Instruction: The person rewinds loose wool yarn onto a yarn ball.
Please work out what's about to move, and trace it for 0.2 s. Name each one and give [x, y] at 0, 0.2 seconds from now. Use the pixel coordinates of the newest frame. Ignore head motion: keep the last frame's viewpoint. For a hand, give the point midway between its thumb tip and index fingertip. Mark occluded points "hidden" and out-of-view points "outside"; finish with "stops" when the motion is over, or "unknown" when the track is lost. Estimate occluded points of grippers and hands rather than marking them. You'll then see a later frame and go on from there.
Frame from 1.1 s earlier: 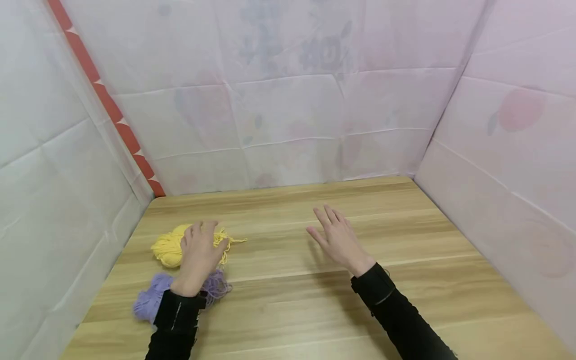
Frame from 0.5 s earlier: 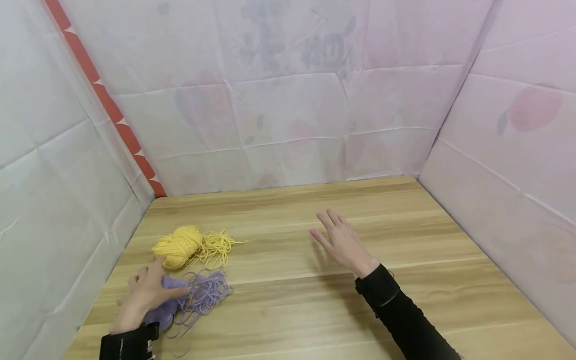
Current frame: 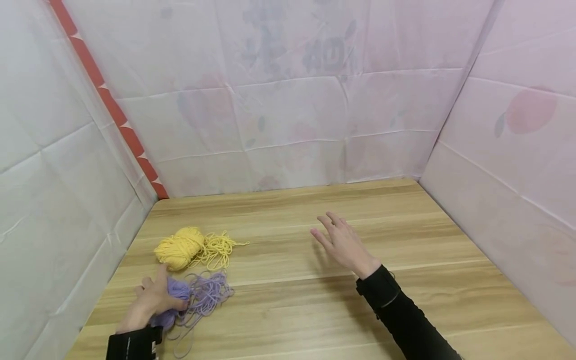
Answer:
purple yarn ball: [167, 302] [169, 287]

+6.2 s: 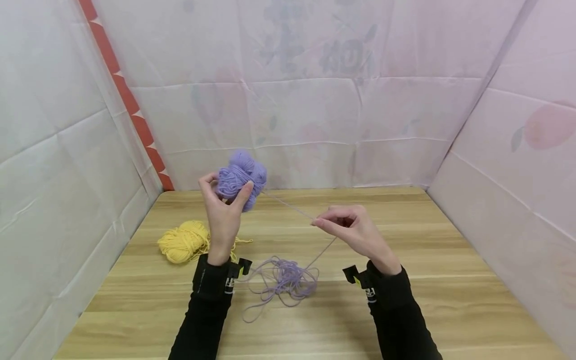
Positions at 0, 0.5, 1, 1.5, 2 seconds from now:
purple yarn ball: [241, 180] [285, 203] [306, 229] [295, 204] [249, 179]
left hand: [245, 180] [294, 205] [311, 229] [294, 204] [250, 182]
right hand: [327, 228] [333, 223] [326, 209] [319, 209] [313, 212]

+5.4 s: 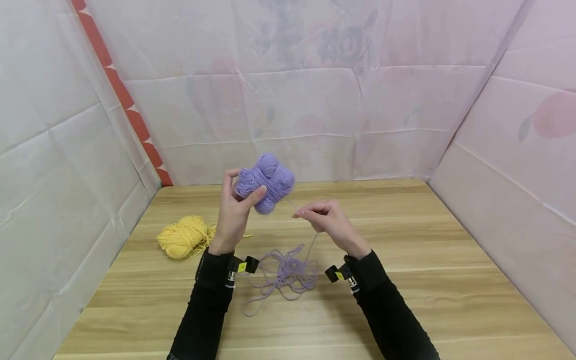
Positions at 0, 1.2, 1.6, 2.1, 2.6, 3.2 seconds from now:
purple yarn ball: [265, 183] [288, 201] [294, 213] [301, 227] [295, 219] [259, 179]
left hand: [263, 184] [295, 205] [301, 217] [307, 229] [295, 218] [256, 181]
right hand: [307, 215] [316, 211] [323, 208] [323, 208] [318, 211] [310, 214]

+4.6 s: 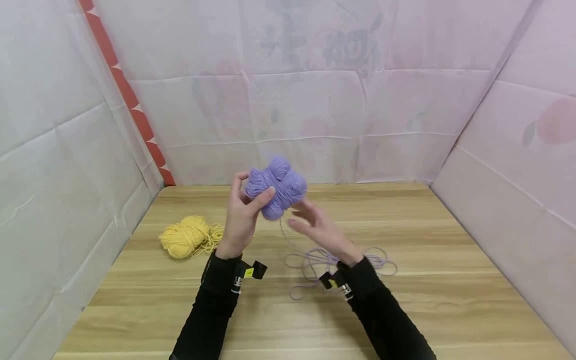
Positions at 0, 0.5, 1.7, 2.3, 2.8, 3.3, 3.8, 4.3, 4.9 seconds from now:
purple yarn ball: hidden [272, 186] [303, 232] [290, 212] [266, 186] [264, 186] [283, 198] [300, 221] [305, 234]

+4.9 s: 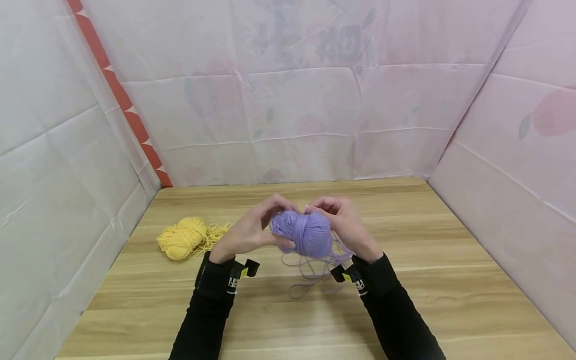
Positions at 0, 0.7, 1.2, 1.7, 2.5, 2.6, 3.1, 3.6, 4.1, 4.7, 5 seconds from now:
purple yarn ball: [301, 233] [278, 195] [260, 184] [270, 191] [303, 240] [303, 241] [295, 223] [277, 191] [263, 184] [282, 201] [297, 223]
left hand: [303, 231] [272, 194] [256, 184] [276, 196] [307, 242] [307, 241] [294, 222] [272, 193] [264, 186] [286, 205] [302, 226]
right hand: [317, 214] [307, 221] [312, 222] [328, 217] [328, 206] [325, 207] [313, 217] [309, 218] [316, 221] [330, 212] [334, 206]

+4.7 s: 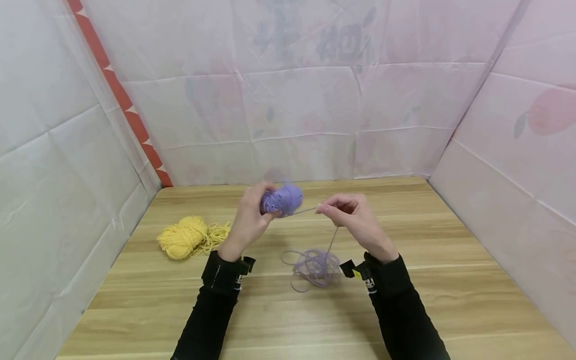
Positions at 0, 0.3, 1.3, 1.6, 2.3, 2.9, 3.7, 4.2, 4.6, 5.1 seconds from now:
purple yarn ball: [282, 200] [297, 223] [293, 207] [276, 189] [263, 189] [294, 225] [305, 241] [297, 211] [292, 206] [273, 188]
left hand: [286, 204] [302, 226] [290, 207] [274, 191] [267, 190] [298, 224] [304, 239] [296, 211] [292, 206] [272, 192]
right hand: [330, 211] [333, 205] [322, 218] [310, 215] [324, 216] [339, 205] [321, 206] [335, 199] [341, 195] [320, 209]

